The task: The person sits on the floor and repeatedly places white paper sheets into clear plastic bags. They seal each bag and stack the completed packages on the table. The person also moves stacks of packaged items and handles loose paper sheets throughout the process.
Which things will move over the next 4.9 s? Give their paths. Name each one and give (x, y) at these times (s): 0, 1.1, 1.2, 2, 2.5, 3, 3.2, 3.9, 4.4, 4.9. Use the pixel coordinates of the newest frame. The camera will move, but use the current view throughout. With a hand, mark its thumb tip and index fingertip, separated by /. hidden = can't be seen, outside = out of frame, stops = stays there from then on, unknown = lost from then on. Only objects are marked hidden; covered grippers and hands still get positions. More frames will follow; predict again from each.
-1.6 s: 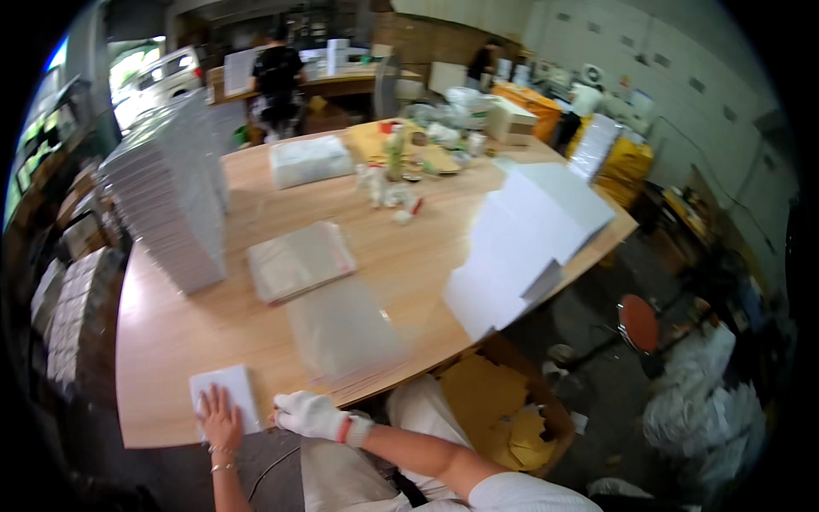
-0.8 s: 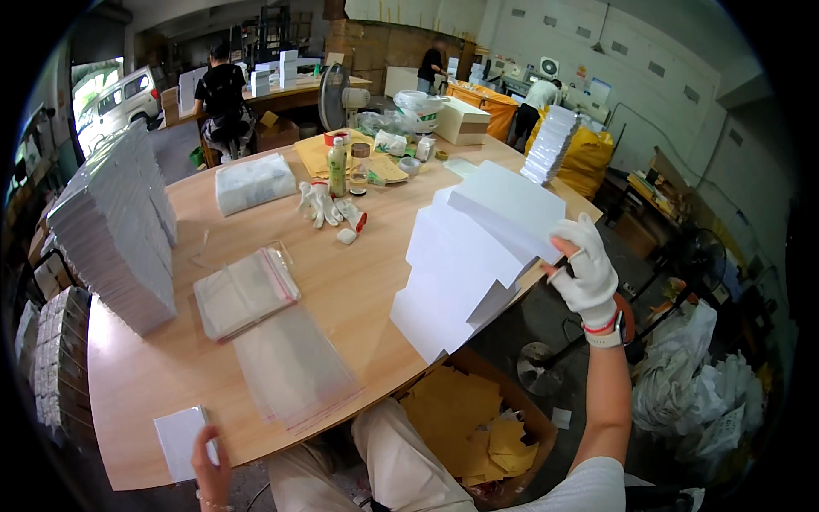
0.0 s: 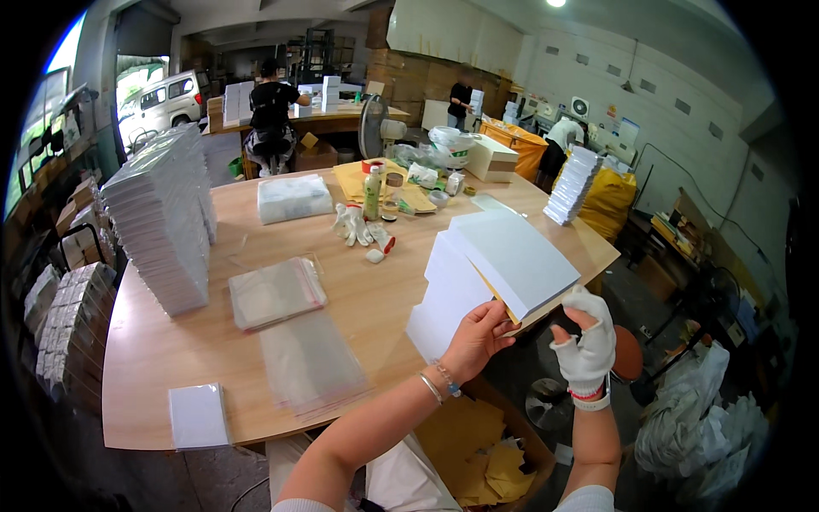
white paper bundle: (514, 259) (424, 410) (400, 418) (379, 402) (383, 413) (375, 422) (372, 419) (343, 386) stops
clear plastic bag: (314, 362) (312, 359) (312, 360) (314, 356) (326, 373) (376, 420) (369, 419) (350, 399) (345, 401) (343, 402)
left hand: (499, 304)/(506, 309) (327, 401)/(327, 395) (322, 396)/(324, 390) (325, 396)/(327, 405) (342, 421)/(336, 409) (374, 453)/(374, 446) (373, 456)/(373, 452) (343, 448)/(353, 447) (325, 449)/(343, 448) (320, 453)/(335, 454)
right hand: (552, 329)/(563, 309) (457, 424)/(452, 410) (431, 426)/(426, 414) (403, 414)/(398, 408) (406, 430)/(403, 429) (393, 448)/(387, 446) (391, 444)/(387, 444) (369, 445)/(369, 442) (455, 428)/(458, 429) (330, 457)/(333, 452)

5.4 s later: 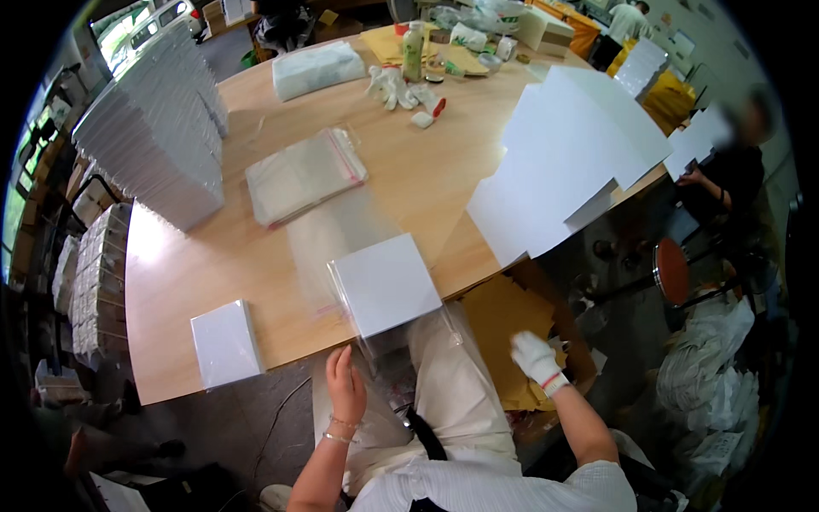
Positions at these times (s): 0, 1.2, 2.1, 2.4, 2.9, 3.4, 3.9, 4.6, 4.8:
white paper bundle: (386, 284) (390, 295) (219, 346) stops
clear plastic bag: (392, 300) (388, 295) (219, 347) stops
white paper bundle: (614, 120) (614, 120) (614, 120) (614, 120) (614, 119) (624, 145) (616, 142) (611, 132) (615, 125)
left hand: (360, 369)/(361, 356) (364, 335)/(360, 330) (201, 374)/(194, 359) (189, 371)/(168, 356) (260, 354)/(251, 328) (405, 300)/(404, 284) (612, 199)/(608, 207) (596, 194)/(586, 203) (595, 197)/(588, 208)
right hand: (516, 358)/(517, 342) (441, 305)/(449, 314) (263, 358)/(274, 352) (606, 235)/(616, 216) (654, 194)/(665, 175) (663, 232)/(683, 214) (688, 193)/(654, 196) (707, 182)/(663, 183) (704, 152)/(659, 158)

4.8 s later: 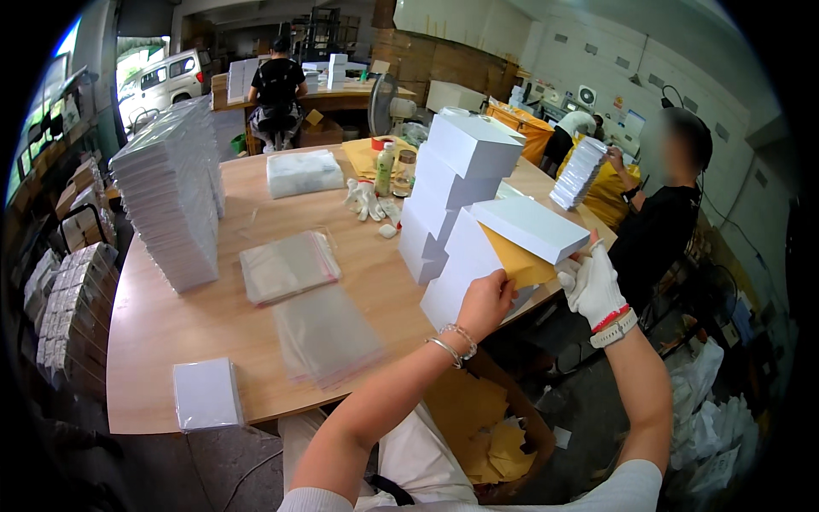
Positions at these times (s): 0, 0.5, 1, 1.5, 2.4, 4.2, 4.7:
white paper bundle: (530, 227) (547, 254) (397, 396) (383, 374) (375, 399) (350, 368) (353, 369)
clear plastic bag: (328, 334) (328, 334) (325, 334) (325, 330) (342, 350) (355, 383) (352, 373)
yellow paper sheet: (520, 261) (455, 402) hidden hidden hidden hidden hidden
left hand: (511, 283)/(507, 291) (436, 409)/(431, 404) (333, 368)/(335, 363) (325, 357)/(322, 365) (378, 426)/(379, 422) (332, 424)/(333, 413) (321, 406)/(319, 412)
right hand: (598, 229)/(564, 244) (580, 285)/(570, 271) (430, 392)/(420, 388) (415, 376)/(407, 374) (399, 422)/(394, 420) (464, 410)/(457, 395) (397, 376)/(404, 381)

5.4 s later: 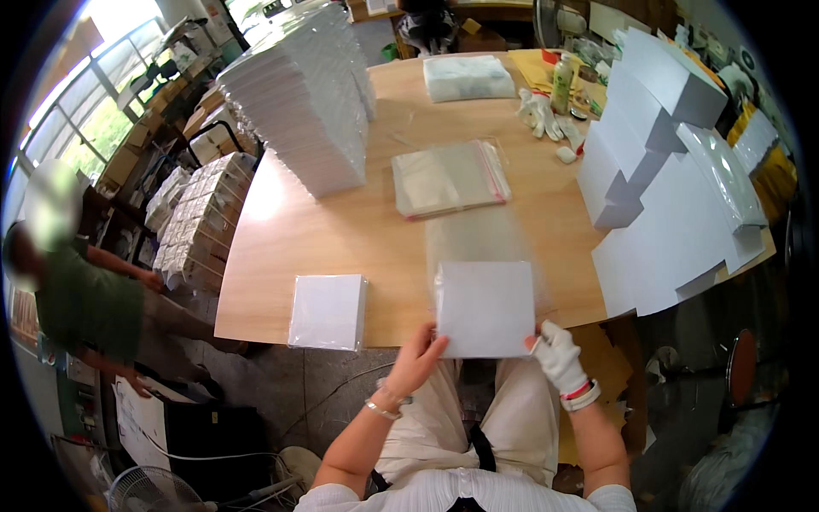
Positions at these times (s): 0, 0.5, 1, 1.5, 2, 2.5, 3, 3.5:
white paper bundle: (485, 308) (321, 311) (331, 316) (331, 316) (331, 316) (331, 316) (336, 320) (299, 354)
clear plastic bag: (485, 303) (345, 291) (339, 294) (359, 297) (452, 240) (477, 262) stops
white paper bundle in plastic wrap: (723, 175) (723, 175) (723, 175) (723, 175) (718, 178) (725, 172) (749, 128) (373, 310)
left hand: (441, 338)/(440, 328) (287, 332)/(287, 318) (374, 331)/(374, 314) (376, 337)/(373, 333) (481, 266)/(486, 256) (483, 303)/(469, 270) (327, 309)/(310, 292) (313, 297)/(326, 299)
right hand: (524, 338)/(526, 338) (343, 334)/(364, 334) (423, 328)/(428, 322) (768, 203)/(771, 199) (750, 191)/(751, 210) (759, 175)/(751, 171) unknown

